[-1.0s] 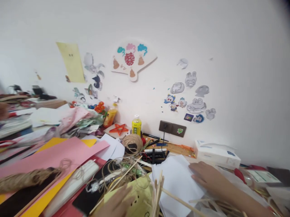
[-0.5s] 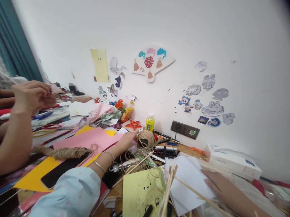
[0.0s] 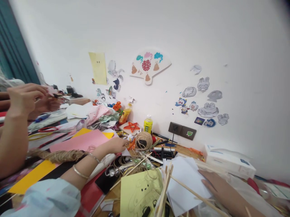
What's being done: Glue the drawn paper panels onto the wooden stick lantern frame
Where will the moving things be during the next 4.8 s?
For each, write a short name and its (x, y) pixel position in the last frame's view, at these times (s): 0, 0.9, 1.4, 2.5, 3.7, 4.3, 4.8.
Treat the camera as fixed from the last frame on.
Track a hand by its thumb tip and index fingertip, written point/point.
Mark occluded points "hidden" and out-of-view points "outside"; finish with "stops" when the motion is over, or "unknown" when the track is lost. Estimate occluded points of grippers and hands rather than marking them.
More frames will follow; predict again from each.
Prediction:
ball of jute twine: (143, 142) (143, 142) (143, 142) (128, 134) (135, 133) stops
folded white paper sheets: (113, 137) (114, 138) (111, 142) (123, 141) stops
small yellow lighter: hidden hidden hidden hidden (140, 128) (97, 127) (88, 129)
left hand: (126, 146)/(128, 144) (127, 149)/(128, 148) (120, 154)/(123, 149) (129, 134)/(120, 131) (138, 125)/(141, 127) (101, 128)/(100, 128) (94, 130)/(93, 127)

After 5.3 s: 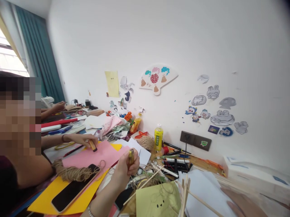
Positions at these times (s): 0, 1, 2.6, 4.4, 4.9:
small yellow lighter: (131, 157) (134, 155) (137, 155) hidden hidden

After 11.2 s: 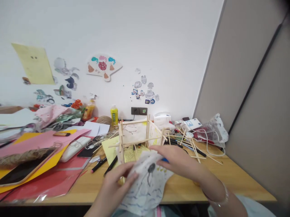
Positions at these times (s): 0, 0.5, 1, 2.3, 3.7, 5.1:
wooden stick lantern frame: (140, 140) (140, 140) (140, 140) (140, 140) (140, 143) (134, 137)
paper panel with blue cloud drawing: (146, 182) (143, 162) (142, 159) (141, 160) (143, 156) (117, 159)
left hand: (136, 171)/(136, 164) (130, 157)/(124, 165) (126, 158)/(123, 164) (125, 157)/(121, 163) (124, 147)/(123, 152) unknown
right hand: (158, 161)/(149, 150) (155, 137)/(156, 140) (153, 138)/(154, 139) (162, 142)/(164, 145) (161, 135)/(164, 133) (124, 142)/(121, 130)

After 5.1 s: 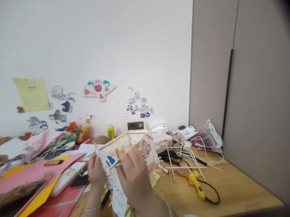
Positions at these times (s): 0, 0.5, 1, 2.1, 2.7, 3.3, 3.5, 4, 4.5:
wooden stick lantern frame: (129, 156) (125, 154) (134, 153) (143, 160) (137, 159) (138, 158) stops
paper panel with blue cloud drawing: (114, 181) (124, 176) (145, 166) (163, 171) (147, 178) (146, 175) (146, 174) (146, 181) (149, 182)
right hand: (121, 162)/(117, 150) (141, 154)/(134, 145) (160, 140)/(161, 138) (171, 144)/(172, 142) (163, 151)/(162, 148) (161, 149)/(162, 148) (161, 149)/(162, 148) (162, 153)/(164, 156) (170, 155)/(170, 158)

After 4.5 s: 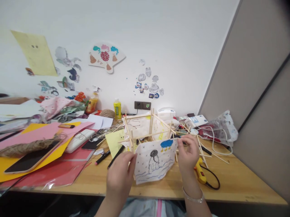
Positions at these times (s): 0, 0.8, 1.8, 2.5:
paper panel with blue cloud drawing: (155, 160) (153, 151) stops
left hand: (135, 155)/(135, 158) (136, 141)/(136, 141) (135, 140)/(132, 136) (133, 142)/(132, 136)
right hand: (180, 139)/(180, 142) (173, 131)/(172, 133) (171, 130)/(171, 130) (170, 130)/(171, 129)

